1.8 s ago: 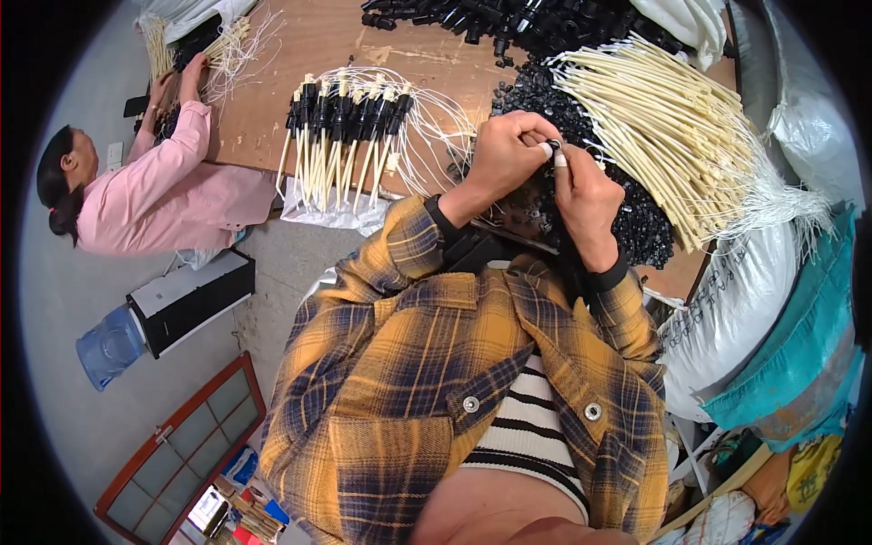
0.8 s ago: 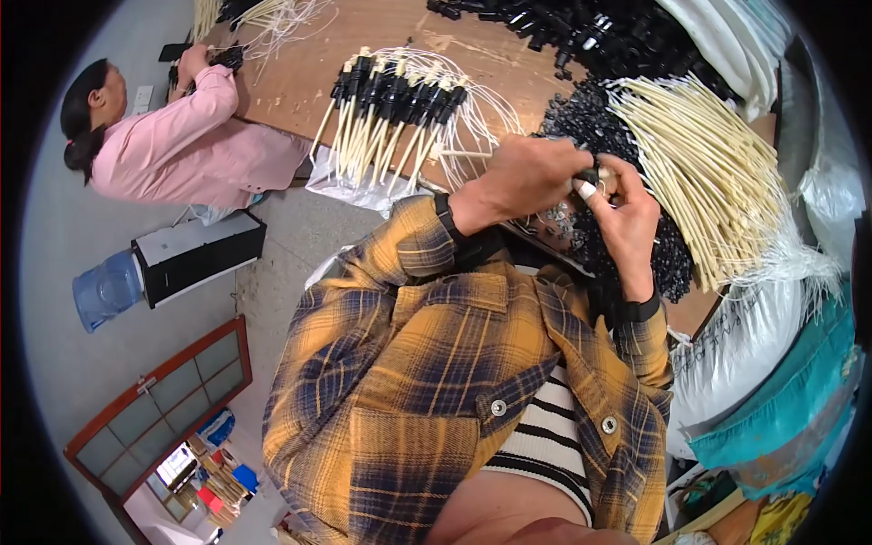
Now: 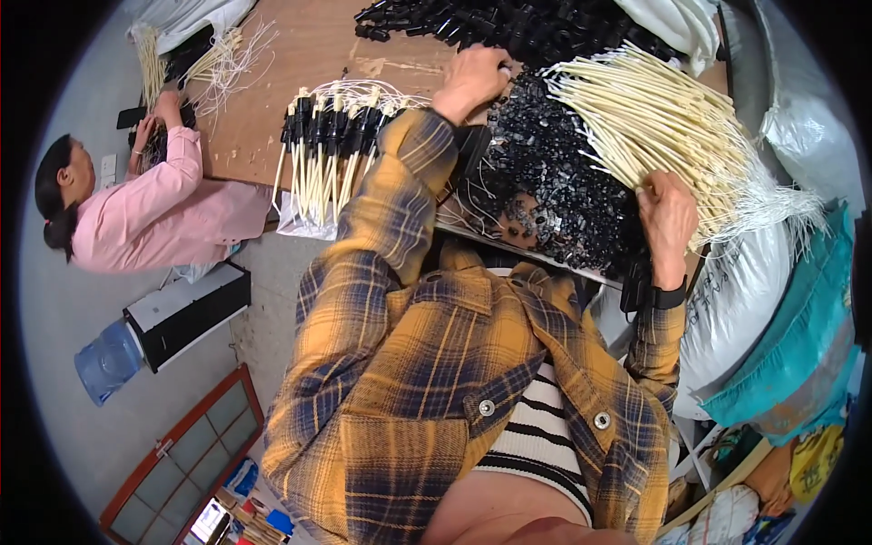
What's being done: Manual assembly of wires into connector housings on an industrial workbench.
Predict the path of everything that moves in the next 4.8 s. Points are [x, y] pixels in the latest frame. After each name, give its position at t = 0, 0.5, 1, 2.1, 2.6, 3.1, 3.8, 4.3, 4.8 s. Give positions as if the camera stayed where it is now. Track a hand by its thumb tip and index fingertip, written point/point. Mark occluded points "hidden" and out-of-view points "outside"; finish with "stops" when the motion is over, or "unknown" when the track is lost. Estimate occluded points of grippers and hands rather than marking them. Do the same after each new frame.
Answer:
black connector housing: hidden [511, 124] [533, 150] [535, 138] [524, 153] [521, 164] [550, 183] [554, 177] [532, 156]
cream-sleeved white wire: hidden [569, 148] [553, 173] [550, 119] [498, 152] [497, 164] [512, 182] [506, 169] [554, 165]
left hand: [502, 69]/[503, 58] [526, 134]/[513, 117] [520, 150]/[537, 143] [537, 153]/[547, 149] [504, 158]/[527, 140] [525, 173]/[542, 160] [476, 104]/[482, 95] [551, 174]/[571, 164] [534, 151]/[544, 146]
right hand: [645, 187]/[651, 184] [584, 171]/[581, 153] [563, 185]/[564, 178] [554, 195]/[563, 180] [561, 170]/[560, 162] [545, 180]/[548, 169] [569, 178]/[566, 177] [567, 172]/[560, 166] [566, 171]/[575, 169]

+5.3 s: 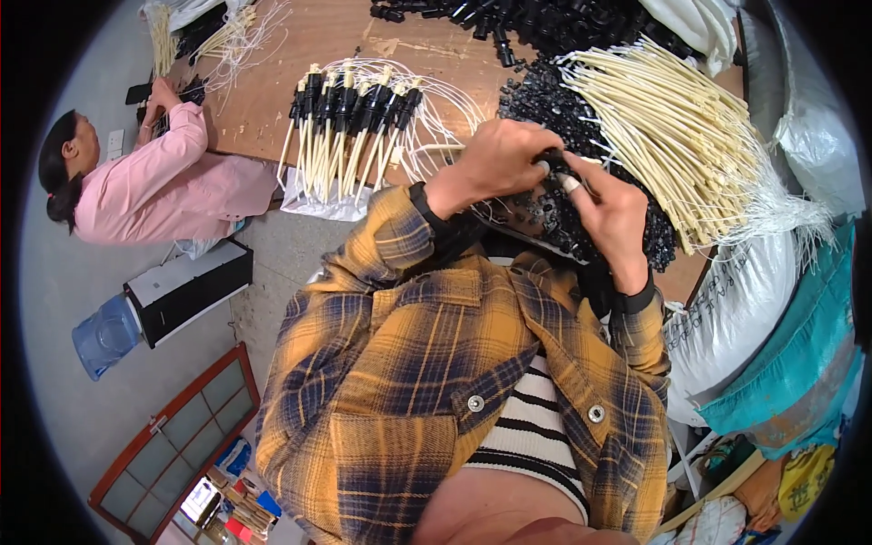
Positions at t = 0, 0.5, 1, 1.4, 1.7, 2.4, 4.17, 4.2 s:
black connector housing: [552, 158] [377, 102] hidden hidden hidden hidden hidden hidden
cream-sleeved white wire: [456, 147] [368, 127] hidden hidden hidden hidden hidden hidden
black connector housing: hidden hidden [501, 59] [516, 98] [548, 144] [540, 134] [562, 176] [563, 176]
cream-sleeved white wire: hidden hidden hidden [576, 132] [562, 166] [566, 122] [516, 175] [517, 176]
left hand: [545, 161]/[561, 150] [379, 106]/[370, 90] [492, 55]/[511, 42] [513, 107]/[535, 85] [534, 137]/[553, 146] [547, 149]/[558, 141] [495, 91]/[508, 80] [493, 91]/[505, 80]
right hand: [575, 176]/[574, 155] [577, 154]/[583, 145] [655, 187]/[660, 184] [602, 166]/[601, 151] [572, 183]/[571, 158] [556, 172]/[560, 156] [583, 173]/[579, 172] [583, 173]/[579, 173]

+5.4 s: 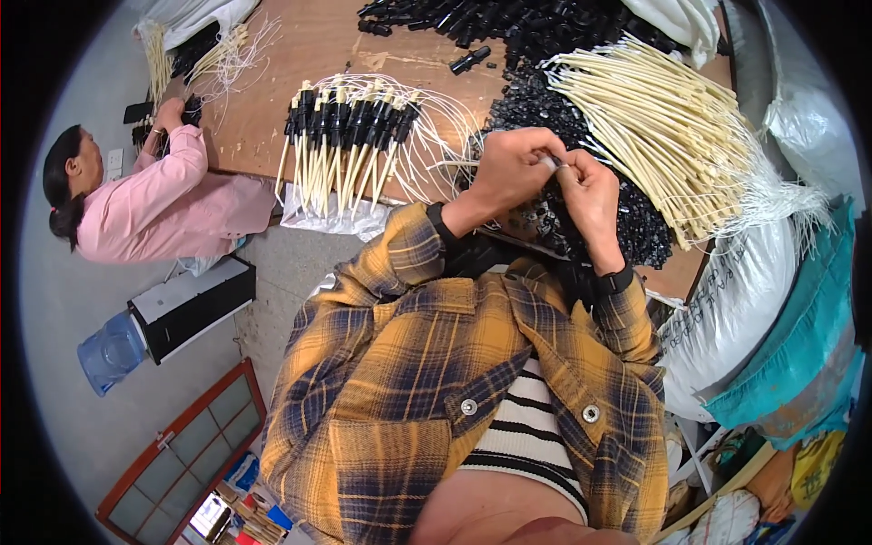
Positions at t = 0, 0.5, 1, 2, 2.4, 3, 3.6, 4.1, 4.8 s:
black connector housing: [556, 163] [552, 170] [550, 157] [548, 166] [376, 100] hidden hidden hidden hidden
cream-sleeved white wire: [470, 163] [517, 169] [469, 153] [442, 141] [368, 132] hidden hidden hidden hidden
black connector housing: [470, 60] [470, 60] [470, 60] [470, 60] [470, 60] [481, 65] [489, 90] [489, 108] [524, 129]
cream-sleeved white wire: hidden hidden hidden hidden hidden hidden [576, 115] [568, 152] [541, 110]
left hand: [547, 158]/[560, 157] [489, 117]/[498, 107] [544, 150]/[552, 141] [533, 159]/[551, 147] [375, 103]/[375, 85] [468, 73]/[492, 61] [496, 98]/[494, 75] [485, 115]/[515, 100] [527, 140]/[532, 137]
right hand: [561, 166]/[560, 165] [567, 166]/[563, 170] [559, 160]/[558, 158] [569, 172]/[565, 154] [568, 141]/[569, 126] [646, 185]/[651, 179] [620, 173]/[618, 165] [614, 198]/[616, 182] [557, 196]/[557, 171]

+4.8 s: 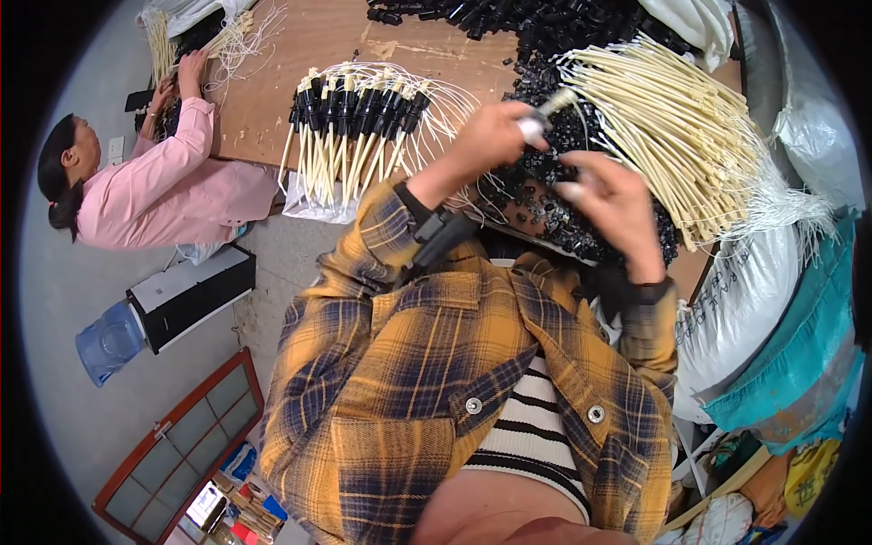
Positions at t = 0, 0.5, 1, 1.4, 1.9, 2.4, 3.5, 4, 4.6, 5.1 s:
black connector housing: [535, 123] [545, 138] [538, 152] [551, 177] [574, 166] [564, 148] [562, 154] [560, 152] [562, 150] [547, 154]
cream-sleeved white wire: [552, 105] [506, 136] [490, 145] [509, 183] [527, 157] [472, 149] [471, 149] [472, 154] [474, 138] [444, 129]
left hand: [537, 135]/[542, 132] [522, 144]/[545, 127] [540, 160]/[563, 146] [535, 138]/[548, 125] [502, 71]/[512, 66] [564, 136]/[569, 118] [554, 148]/[573, 138] [559, 149]/[571, 141] [538, 163]/[567, 144] [530, 152]/[535, 151]
right hand: [566, 191]/[567, 167] [573, 159]/[574, 153] [563, 165]/[568, 157] [573, 171]/[569, 162] [593, 162]/[589, 165] [576, 149]/[569, 147] [573, 156]/[577, 157] [572, 157]/[573, 156] [595, 158]/[585, 144] [562, 158]/[573, 158]

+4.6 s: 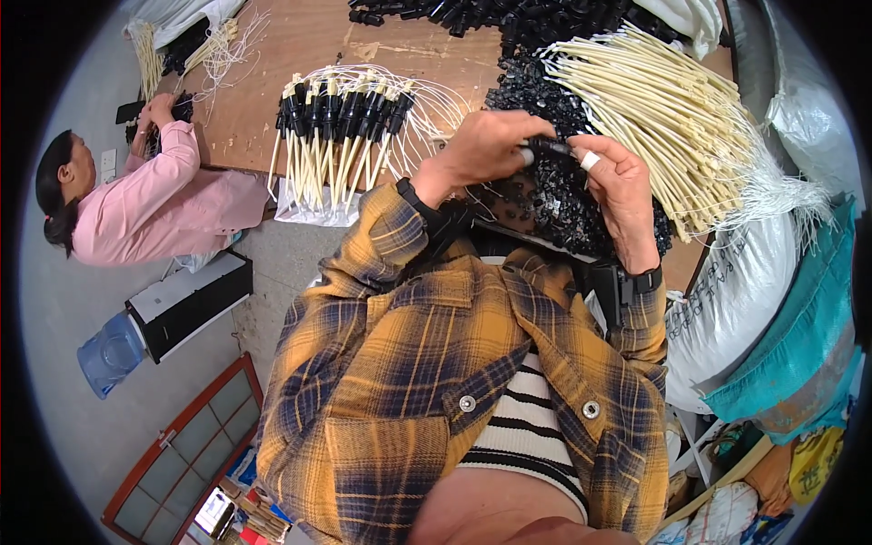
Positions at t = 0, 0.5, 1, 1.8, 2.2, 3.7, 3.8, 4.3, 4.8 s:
cream-sleeved white wire: [456, 138] [425, 131] hidden hidden hidden hidden hidden hidden hidden
bundle of wires with black connectors: [339, 129] [339, 129] [337, 130] [309, 125] [292, 126] [303, 124] stops
left hand: [523, 158]/[551, 138] [513, 149]/[518, 147] [322, 127]/[306, 110] [281, 138]/[250, 114] [318, 142]/[306, 107] [391, 144]/[418, 107] [382, 147]/[407, 113] [400, 152]/[405, 137] [382, 161]/[387, 148]
right hand: [579, 151]/[569, 138] [546, 153]/[558, 152] [435, 148]/[433, 116] [363, 126]/[383, 88] [444, 117]/[451, 115] [466, 155]/[462, 143] [449, 165]/[447, 165] [451, 141]/[461, 141] [445, 164]/[443, 156]

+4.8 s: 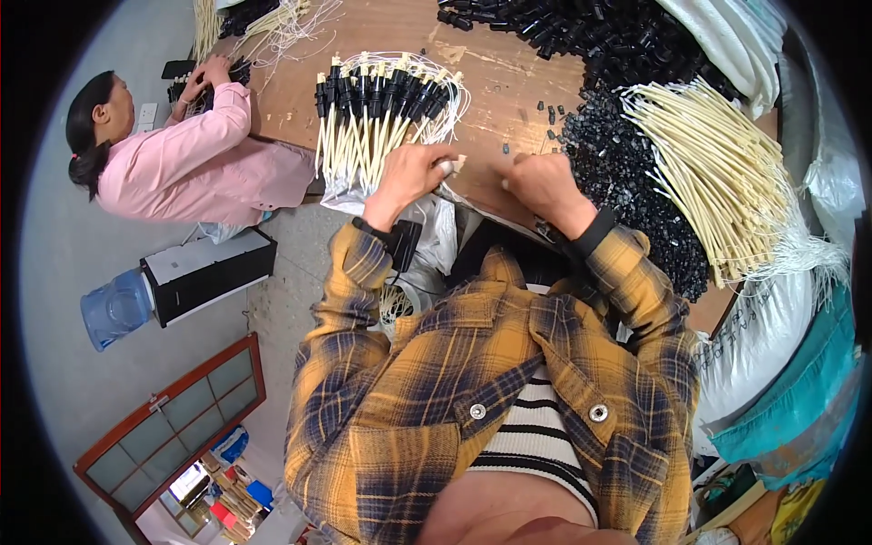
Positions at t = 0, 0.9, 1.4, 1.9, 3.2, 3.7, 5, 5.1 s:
black connector housing: hidden hidden [589, 125] [610, 171] [596, 167] [592, 169] [593, 184] [592, 185]
cream-sleeved white wire: hidden hidden [645, 155] [621, 191] [561, 158] [560, 163] [576, 186] [575, 185]
left hand: [449, 164]/[455, 153] [582, 77]/[593, 66] [593, 146]/[608, 124] [587, 162]/[612, 172] [570, 165]/[596, 153] [591, 168]/[598, 164] [588, 175]/[596, 172] [588, 176]/[596, 172]
right hand: [510, 179]/[509, 171] [689, 210]/[696, 204] [672, 197]/[670, 172] [626, 195]/[625, 178] [612, 181]/[612, 172] [607, 183]/[609, 171] [606, 186]/[599, 176] [605, 186]/[600, 178]

